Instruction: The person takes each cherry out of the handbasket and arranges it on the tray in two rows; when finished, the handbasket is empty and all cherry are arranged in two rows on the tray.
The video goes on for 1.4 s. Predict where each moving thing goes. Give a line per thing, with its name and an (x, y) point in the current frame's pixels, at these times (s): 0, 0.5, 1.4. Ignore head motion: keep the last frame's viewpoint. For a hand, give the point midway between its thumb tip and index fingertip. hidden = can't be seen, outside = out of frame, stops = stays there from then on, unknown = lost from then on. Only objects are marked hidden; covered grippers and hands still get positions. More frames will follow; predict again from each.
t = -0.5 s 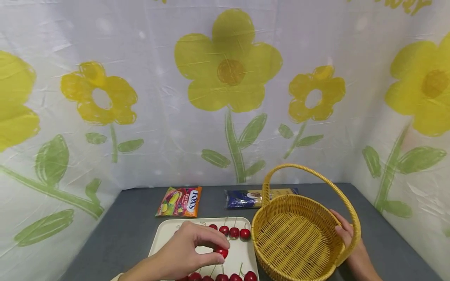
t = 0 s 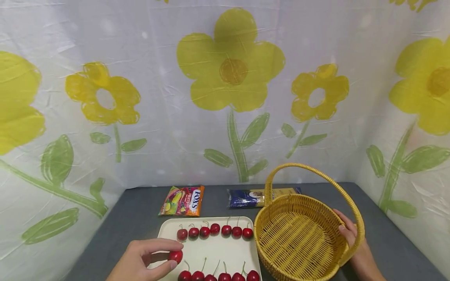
red cherry: (176, 256) (156, 268) (174, 278)
left hand: (176, 251) (159, 266) (175, 277)

